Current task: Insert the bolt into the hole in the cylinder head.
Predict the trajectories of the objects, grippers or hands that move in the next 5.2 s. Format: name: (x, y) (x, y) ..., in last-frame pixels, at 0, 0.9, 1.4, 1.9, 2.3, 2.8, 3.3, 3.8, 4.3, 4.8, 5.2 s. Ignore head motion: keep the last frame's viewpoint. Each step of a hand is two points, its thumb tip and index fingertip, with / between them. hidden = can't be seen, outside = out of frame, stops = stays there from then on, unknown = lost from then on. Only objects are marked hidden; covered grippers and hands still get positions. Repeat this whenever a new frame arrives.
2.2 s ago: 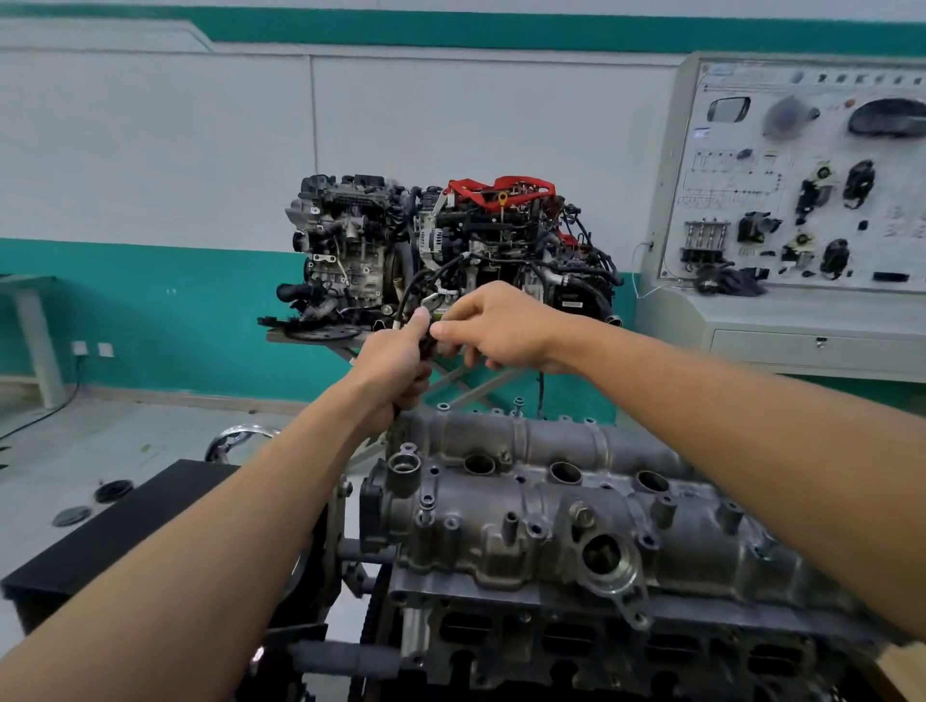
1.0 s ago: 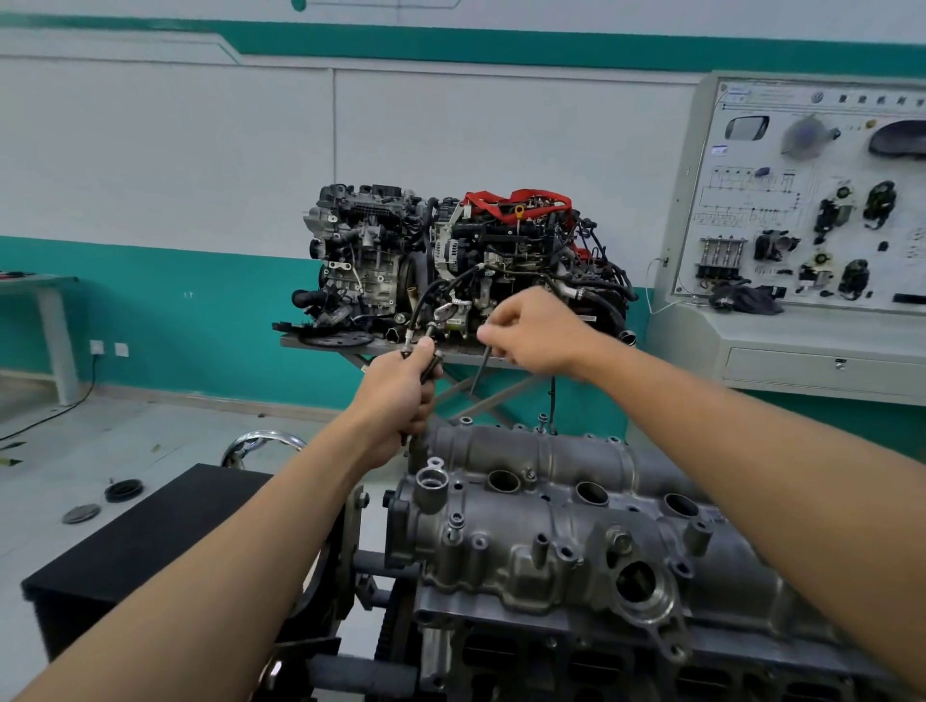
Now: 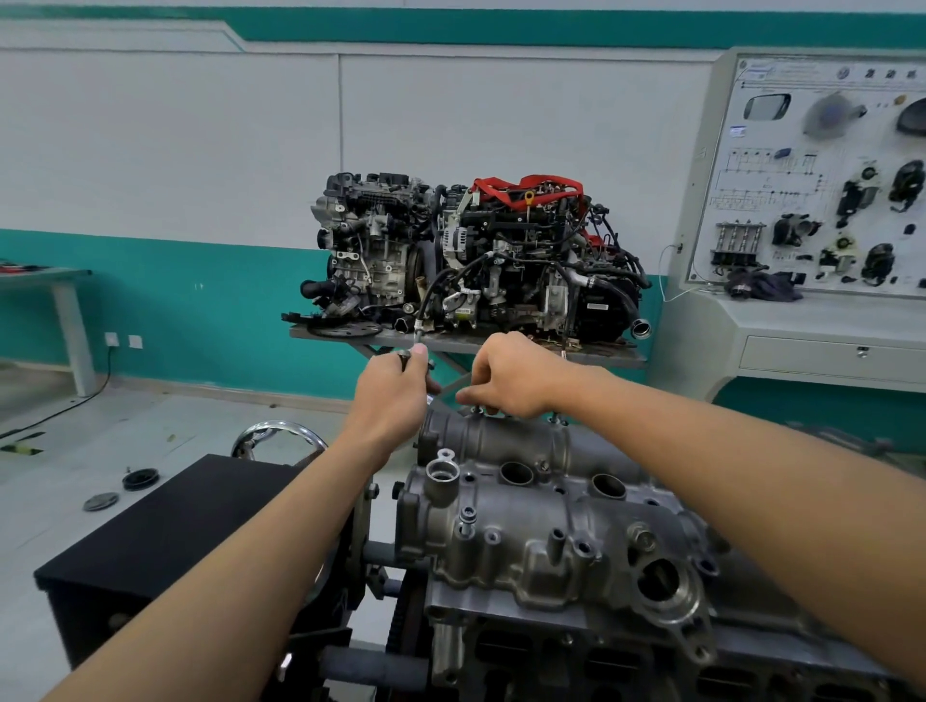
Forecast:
bunch of dark bolts: (414, 360) (423, 377) (423, 378) (423, 376) (424, 377) (436, 345) (554, 345) (534, 385) stops
long steel bolt: hidden hidden hidden hidden hidden (457, 323) (631, 339) (647, 410) (647, 411) (643, 417) (639, 423)
left hand: (417, 340)/(434, 388) (434, 364)/(437, 411) (433, 365)/(440, 410) (434, 364)/(436, 410) (434, 365)/(433, 412) (457, 329)/(460, 374) (584, 331)/(537, 379) (556, 377)/(516, 414) stops
right hand: (456, 392)/(484, 402) (454, 389)/(495, 399) (447, 382)/(496, 395) (460, 393)/(497, 403) (457, 393)/(496, 402) (467, 311)/(487, 344) (636, 321)/(637, 342) (639, 377)/(644, 394) (657, 377)/(666, 397) (598, 395)/(660, 419) (596, 392)/(654, 412)

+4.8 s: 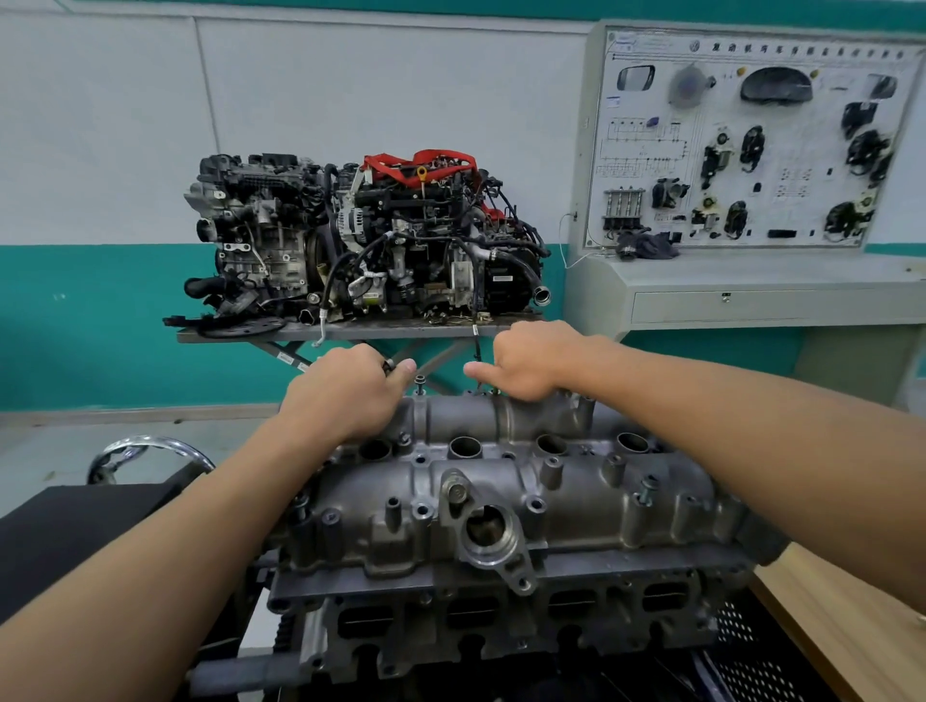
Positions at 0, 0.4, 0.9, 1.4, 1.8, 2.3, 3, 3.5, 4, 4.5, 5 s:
bunch of dark bolts: (389, 366) (389, 364) (387, 360) (384, 345) (475, 288) hidden hidden hidden hidden hidden (494, 358)
long steel bolt: hidden hidden hidden hidden (498, 294) (574, 365) (567, 386) hidden hidden hidden hidden
left hand: (412, 355)/(369, 393) (412, 355)/(368, 392) (408, 348)/(368, 391) (414, 328)/(383, 378) (471, 235)/(490, 286) (498, 320)/(489, 343) (485, 332)/(474, 359) (487, 333)/(479, 363) (488, 334)/(479, 364) (487, 336)/(478, 367) (506, 268)/(524, 357)
right hand: (461, 362)/(518, 377) (460, 359)/(513, 371) (470, 375)/(519, 374) (466, 361)/(519, 377) (476, 266)/(478, 284) (577, 335)/(582, 349) (563, 355)/(577, 381) (525, 336)/(560, 386) (541, 329)/(574, 382) (543, 327)/(586, 389) (500, 339)/(498, 344)

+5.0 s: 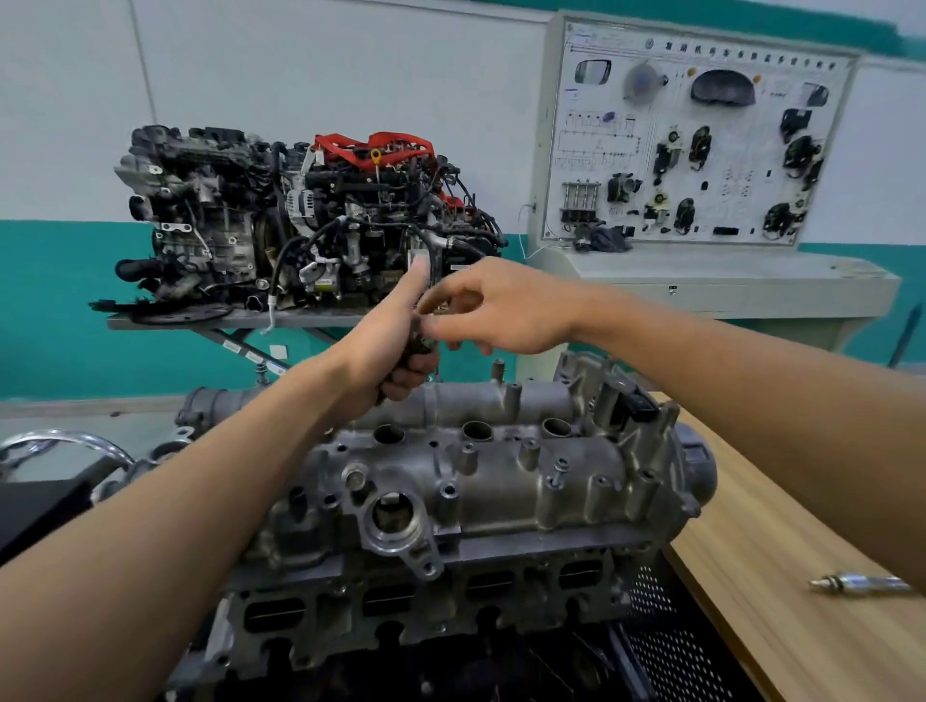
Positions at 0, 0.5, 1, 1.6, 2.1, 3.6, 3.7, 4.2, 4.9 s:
bunch of dark bolts: (415, 344) (318, 369) hidden hidden hidden hidden hidden hidden hidden
long steel bolt: hidden (438, 428) hidden hidden (448, 485) hidden hidden hidden hidden
long steel bolt: hidden hidden (312, 462) (322, 469) (330, 474) stops
left hand: (427, 252)/(445, 343) (325, 341)/(373, 339) (309, 402)/(329, 401) (338, 443)/(378, 448) (319, 495)/(343, 414) (340, 494)/(339, 395) (336, 482)/(336, 400) (331, 496)/(328, 390) (327, 486)/(337, 389)
right hand: (422, 325)/(423, 331) (439, 383)/(448, 395) (423, 471)/(443, 485) (420, 429)/(479, 465) (466, 498)/(445, 477) (417, 451)/(477, 462) (438, 455)/(476, 471) (410, 452)/(480, 468) (425, 450)/(472, 468)

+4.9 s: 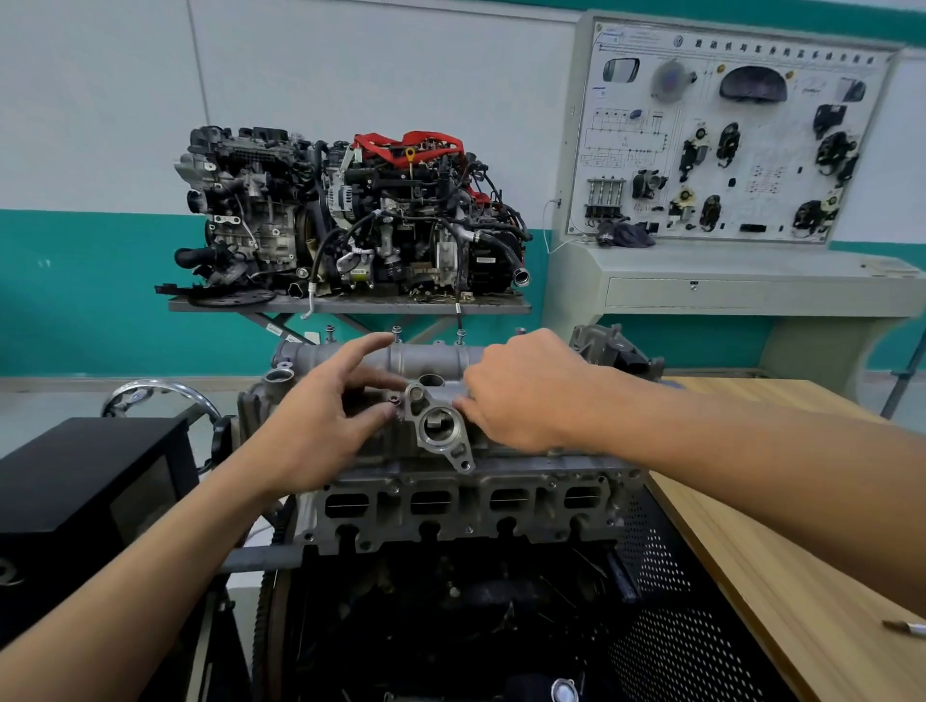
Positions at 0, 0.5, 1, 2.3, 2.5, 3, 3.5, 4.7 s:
small bunch of dark bolts: hidden hidden outside outside outside (540, 228) (463, 345) (450, 353)
long steel bolt: hidden hidden hidden hidden hidden (651, 303) (546, 384) (529, 385)
left hand: (391, 404)/(400, 334) (451, 344)/(468, 296) outside outside outside (595, 216)/(589, 258) (491, 356)/(484, 372) (468, 351)/(471, 366)
right hand: (462, 383)/(498, 396) (584, 276)/(651, 344) outside outside outside (619, 286)/(629, 253) (550, 372)/(538, 370) (520, 379)/(528, 378)

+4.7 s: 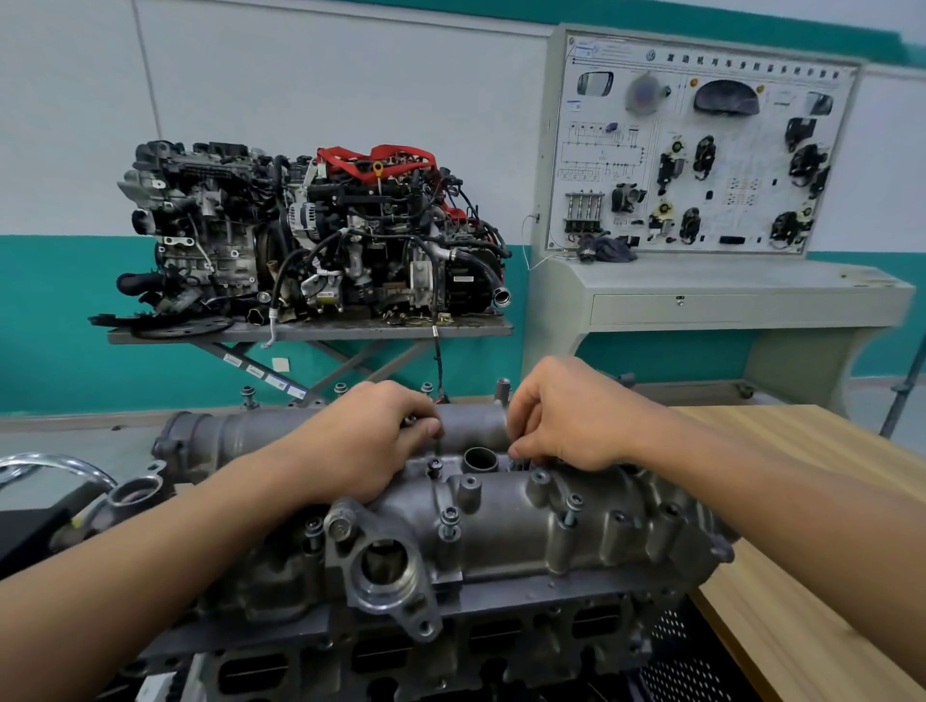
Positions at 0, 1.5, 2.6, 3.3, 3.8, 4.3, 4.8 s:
small bunch of dark bolts: (409, 421) hidden (380, 382) (249, 397) hidden hidden hidden
long steel bolt: hidden hidden hidden hidden (311, 442) (330, 470) (325, 475)
long steel bolt: hidden hidden hidden hidden (196, 425) (203, 480) (210, 481)
left hand: (435, 417)/(439, 435) (445, 464)/(452, 461) (391, 340)/(413, 369) (265, 402)/(290, 385) (234, 397)/(247, 390) (231, 464)/(238, 457) (232, 456)/(246, 447)
right hand: (506, 452)/(517, 453) (506, 449)/(557, 455) (425, 380)/(428, 374) (260, 417)/(272, 411) (296, 415)/(314, 436) (313, 443)/(329, 460) (307, 468)/(359, 473)

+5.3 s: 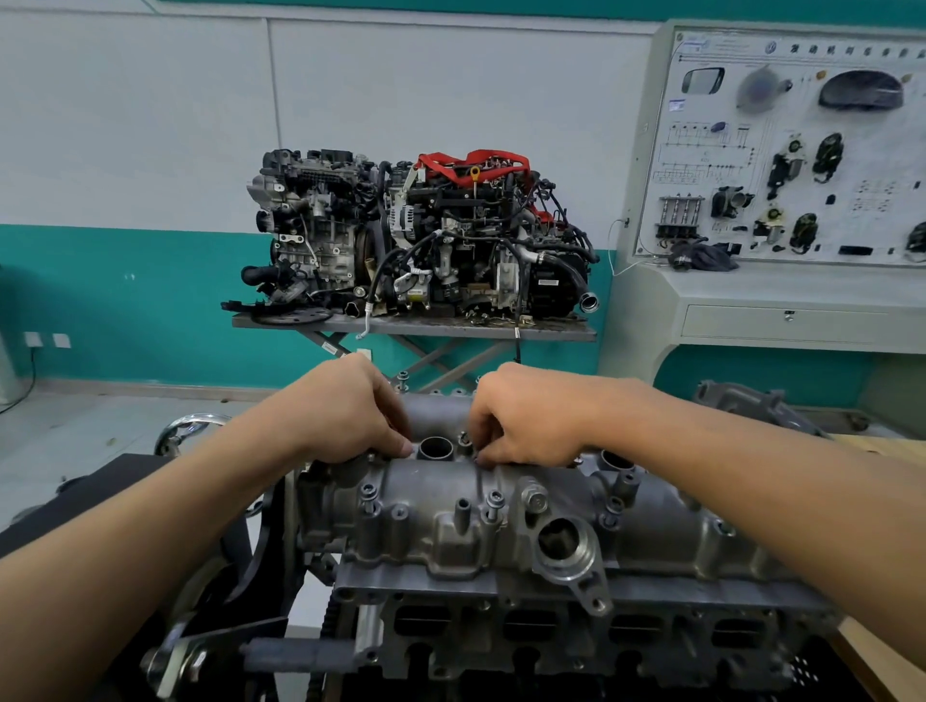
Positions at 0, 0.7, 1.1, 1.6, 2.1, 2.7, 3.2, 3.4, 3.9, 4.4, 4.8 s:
left hand: (415, 450)/(415, 440) (393, 456)/(412, 440) (379, 453)/(415, 440) (398, 447)/(403, 435) (407, 412)/(397, 418) (332, 390)/(343, 470) (359, 390)/(377, 445) (355, 399)/(380, 438) (350, 407)/(374, 444) (438, 377)/(453, 375) outside
right hand: (475, 455)/(487, 455) (467, 450)/(507, 449) (476, 447)/(503, 438) (467, 449)/(510, 438) (447, 360)/(512, 407) (457, 426)/(545, 499) (738, 371)/(764, 360) (753, 401)/(736, 400) (763, 397)/(739, 399) (855, 416)/(828, 406) outside

